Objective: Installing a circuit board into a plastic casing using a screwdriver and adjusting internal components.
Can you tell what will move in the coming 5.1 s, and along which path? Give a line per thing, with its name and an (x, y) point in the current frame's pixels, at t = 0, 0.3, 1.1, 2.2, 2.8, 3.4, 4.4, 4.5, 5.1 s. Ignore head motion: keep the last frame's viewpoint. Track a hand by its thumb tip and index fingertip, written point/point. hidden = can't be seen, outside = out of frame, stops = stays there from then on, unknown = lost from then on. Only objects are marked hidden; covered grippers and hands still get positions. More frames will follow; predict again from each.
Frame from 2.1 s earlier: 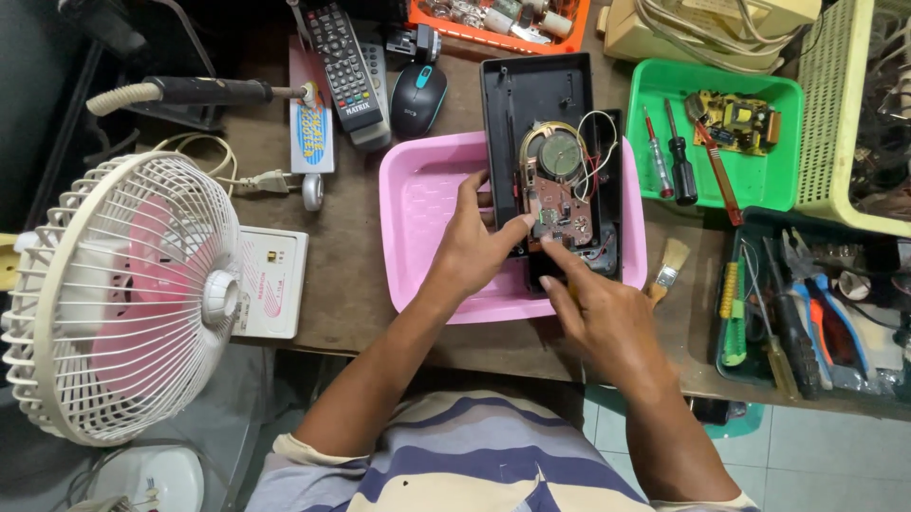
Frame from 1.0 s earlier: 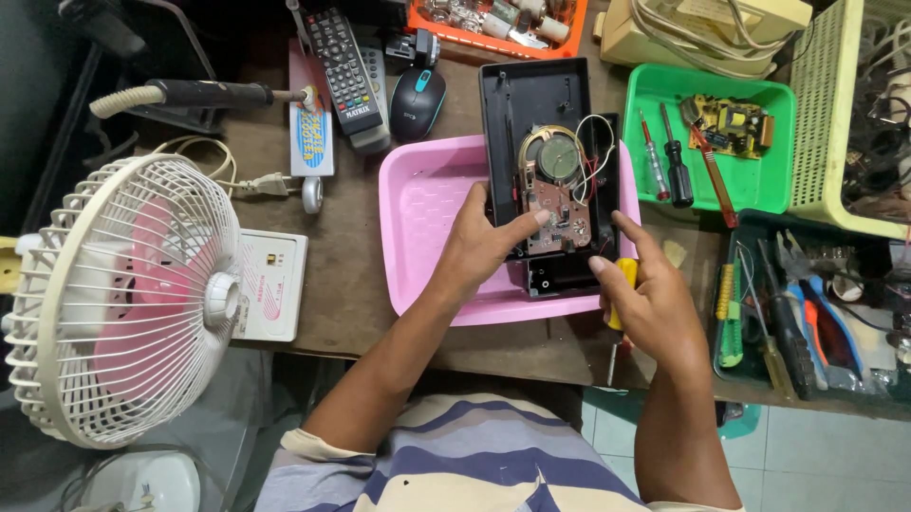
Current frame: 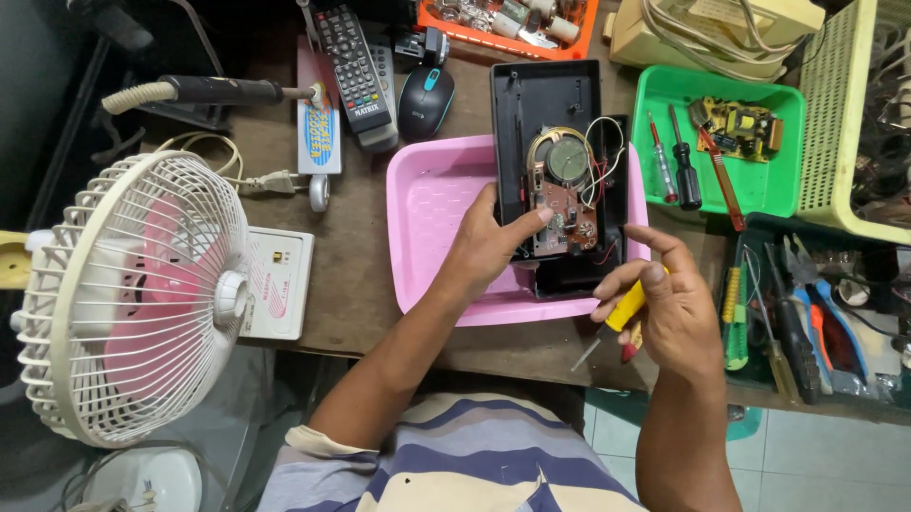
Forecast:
yellow-handled screwdriver: (618, 317) (619, 303) (575, 200) (556, 187) (562, 185) (565, 181) (647, 235) (651, 235) (644, 252)
left hand: (546, 207)/(522, 200) (547, 214)/(521, 201) (545, 210)/(517, 202) (545, 220)/(518, 190) (547, 219)/(517, 189) (546, 221)/(519, 187) (533, 225)/(519, 203) (531, 226)/(521, 207) (548, 217)/(529, 202)
right hand: (655, 263)/(633, 229) (634, 303)/(640, 240) (569, 203)/(595, 167) (574, 197)/(564, 147) (556, 193)/(573, 170) (555, 189)/(581, 169) (647, 243)/(677, 220) (654, 243)/(683, 220) (642, 261)/(668, 236)

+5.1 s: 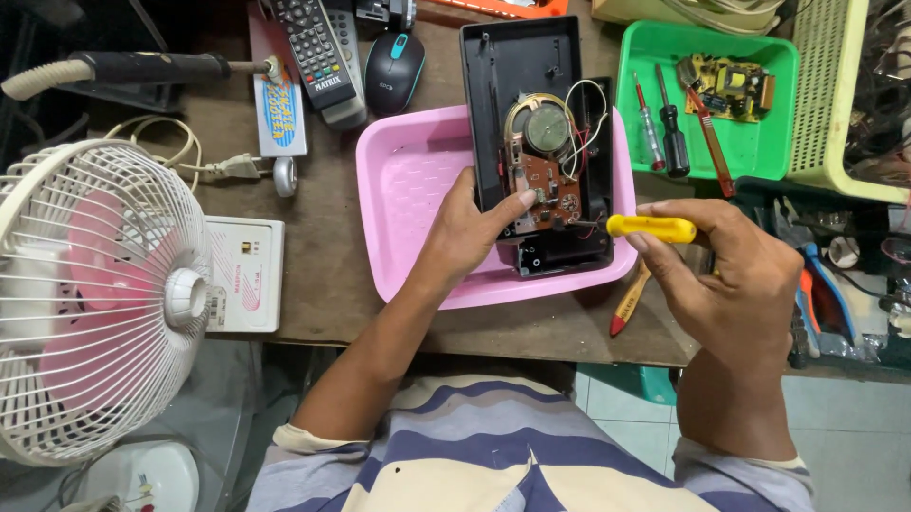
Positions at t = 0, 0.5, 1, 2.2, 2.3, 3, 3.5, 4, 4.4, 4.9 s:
black radio casing half with speaker and circuit board: (530, 128) (527, 128) (528, 128) (530, 133) (530, 133) (452, 156) (453, 162) (473, 169) stops
yellow-handled screwdriver: (631, 226) (626, 226) (622, 226) (662, 267) (656, 280) (628, 293) (594, 276) (577, 282) (578, 277) (569, 223)
left hand: (530, 191)/(510, 176) (531, 192)/(509, 172) (533, 192)/(511, 174) (544, 191)/(508, 161) (544, 192)/(509, 161) (484, 226)/(437, 213) (469, 224)/(436, 204) (474, 224)/(452, 202) (483, 237)/(454, 202) (486, 240)/(452, 204)
right hand: (629, 235)/(656, 208) (624, 246)/(651, 204) (638, 253)/(638, 202) (699, 252)/(697, 238) (693, 245)/(680, 239) (618, 247)/(603, 217) (562, 251)/(549, 218) (553, 259)/(538, 232) (549, 265)/(538, 234) (551, 216)/(536, 179)

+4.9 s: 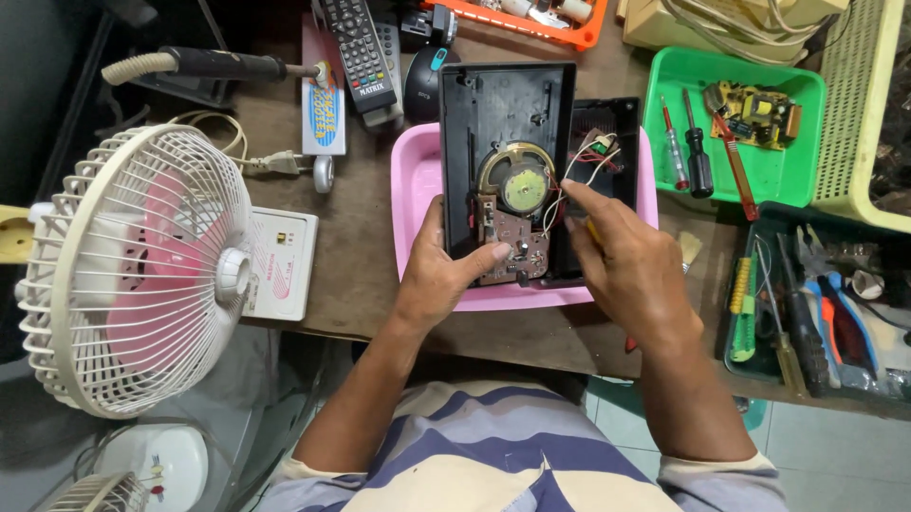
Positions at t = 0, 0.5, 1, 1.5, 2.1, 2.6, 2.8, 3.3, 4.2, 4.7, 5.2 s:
black radio casing half with speaker and circuit board: (507, 172) (478, 159) (502, 170) (469, 157) (469, 150) (467, 146) (467, 146) (466, 156) (478, 141) (507, 122) (525, 130)
yellow-handled screwdriver: (594, 232) (612, 244) (602, 205) (624, 218) (652, 234) (685, 272) (691, 273) (699, 283) (701, 217) (631, 187) (610, 198)
left hand: (514, 242)/(483, 206) (490, 223)/(462, 196) (510, 242)/(481, 205) (494, 220)/(460, 196) (495, 210)/(460, 190) (497, 207)/(460, 181) (497, 207)/(461, 183) (479, 216)/(453, 171) (485, 199)/(456, 149) (512, 175)/(488, 141) (526, 193)/(502, 161)
right hand: (576, 224)/(564, 188) (580, 238)/(577, 228) (581, 198)/(573, 157) (586, 206)/(583, 198) (625, 222)/(623, 190) (656, 261)/(652, 238) (661, 258)/(658, 236) (668, 265)/(668, 243) (674, 203)/(675, 175) (602, 181)/(588, 163) (579, 191)/(571, 184)

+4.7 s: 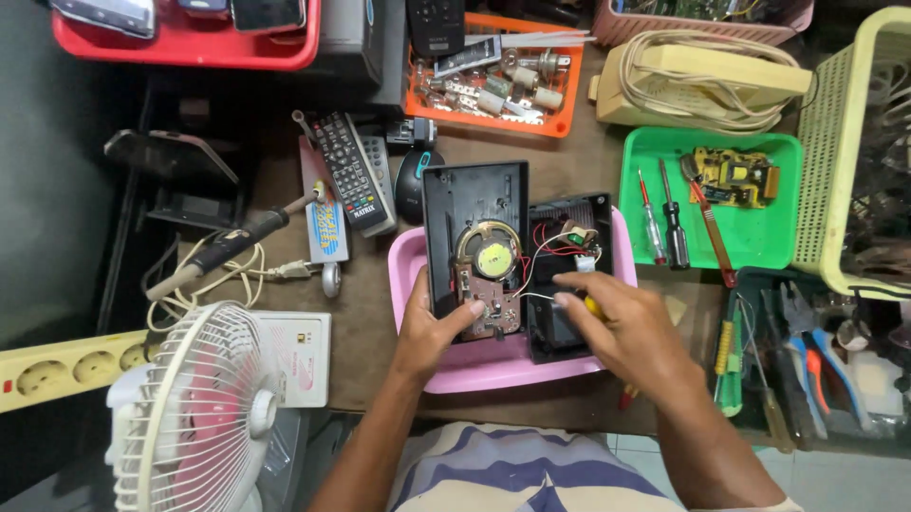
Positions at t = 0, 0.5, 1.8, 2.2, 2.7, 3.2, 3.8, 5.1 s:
black radio casing half with speaker and circuit board: (477, 250) (493, 258) (478, 310) (483, 311) (476, 303) (479, 282) (472, 256) (488, 246)
black radio back cover with battery compartment: (569, 267) (569, 267) (569, 267) (569, 267) (569, 267) (569, 267) (569, 267) (638, 242)
yellow-handled screwdriver: (592, 306) (572, 321) hidden hidden hidden (578, 373) (644, 339) (702, 231)
left hand: (484, 301)/(463, 267) (497, 319)/(476, 285) (464, 353)/(476, 303) (450, 349)/(472, 303) (483, 349)/(480, 306) (481, 331)/(477, 293) (474, 307)/(466, 279) (469, 301)/(468, 265)
right hand: (566, 300)/(553, 281) (543, 317)/(537, 305) (544, 364)/(518, 343) (549, 368)/(526, 338) (529, 362)/(508, 350) (540, 370)/(555, 313) (616, 325)/(618, 287) (664, 224)/(679, 240)

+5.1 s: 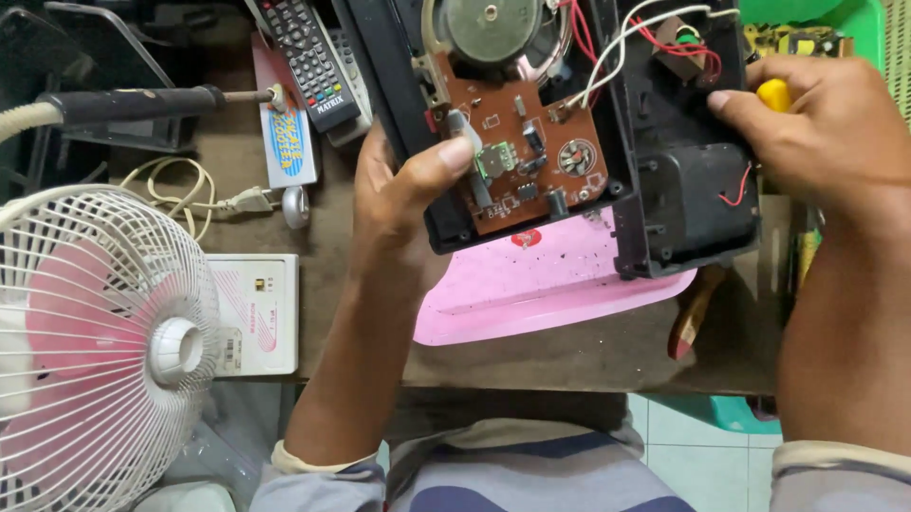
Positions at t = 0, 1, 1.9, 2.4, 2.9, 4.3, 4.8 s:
black radio casing half with speaker and circuit board: (484, 57) (411, 152) (423, 106) (390, 93) (349, 85) (375, 47) (399, 46)
black radio back cover with battery compartment: (686, 121) (579, 184) (576, 183) (556, 176) (487, 177) (478, 209) (478, 209)
yellow-handled screwdriver: (773, 97) (658, 173) (679, 164) (635, 153) (546, 147) (666, 105) (644, 121)
left hand: (460, 149)/(456, 111) (426, 231)/(410, 187) (433, 191)/(416, 147) (402, 181)/(388, 128) (366, 166)/(353, 132) (391, 127)/(376, 95) (414, 136)/(397, 88)
right hand: (718, 98)/(739, 118) (625, 171)/(665, 190) (635, 159)/(651, 152) (606, 155)/(638, 171) (523, 156)/(538, 160) (618, 113)/(633, 128) (594, 130)/(599, 135)

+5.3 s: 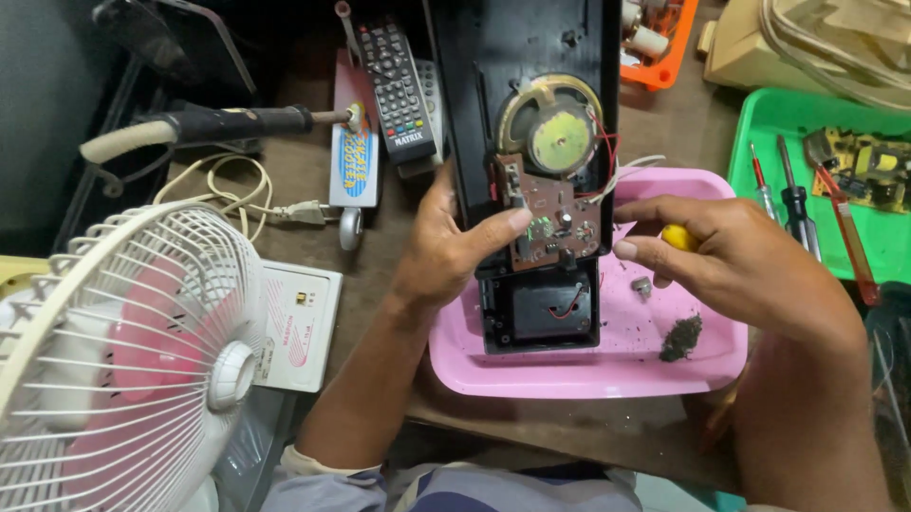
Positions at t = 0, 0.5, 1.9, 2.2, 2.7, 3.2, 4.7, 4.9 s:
black radio casing half with speaker and circuit board: (530, 121) (558, 133) (421, 93) (410, 92) (384, 91) (414, 106) (457, 117) (492, 121)
black radio back cover with battery compartment: (541, 292) (541, 292) (541, 244) (541, 242) (540, 241) (554, 241) (673, 185) (696, 172)
yellow-handled screwdriver: (678, 239) (661, 241) (641, 224) (638, 227) (630, 227) (636, 224) (810, 176) (855, 160)
left hand: (523, 214)/(509, 148) (539, 228)/(533, 164) (436, 169)/(421, 143) (428, 162)/(412, 124) (401, 156)/(393, 136) (427, 166)/(404, 123) (455, 197)/(439, 149) (492, 186)/(473, 130)
right hand: (628, 249)/(614, 225) (613, 256)/(616, 262) (596, 232)/(593, 234) (594, 235)/(594, 238) (586, 235)/(591, 250) (598, 230)/(631, 257) (740, 167)/(763, 200) (788, 147)/(802, 163)

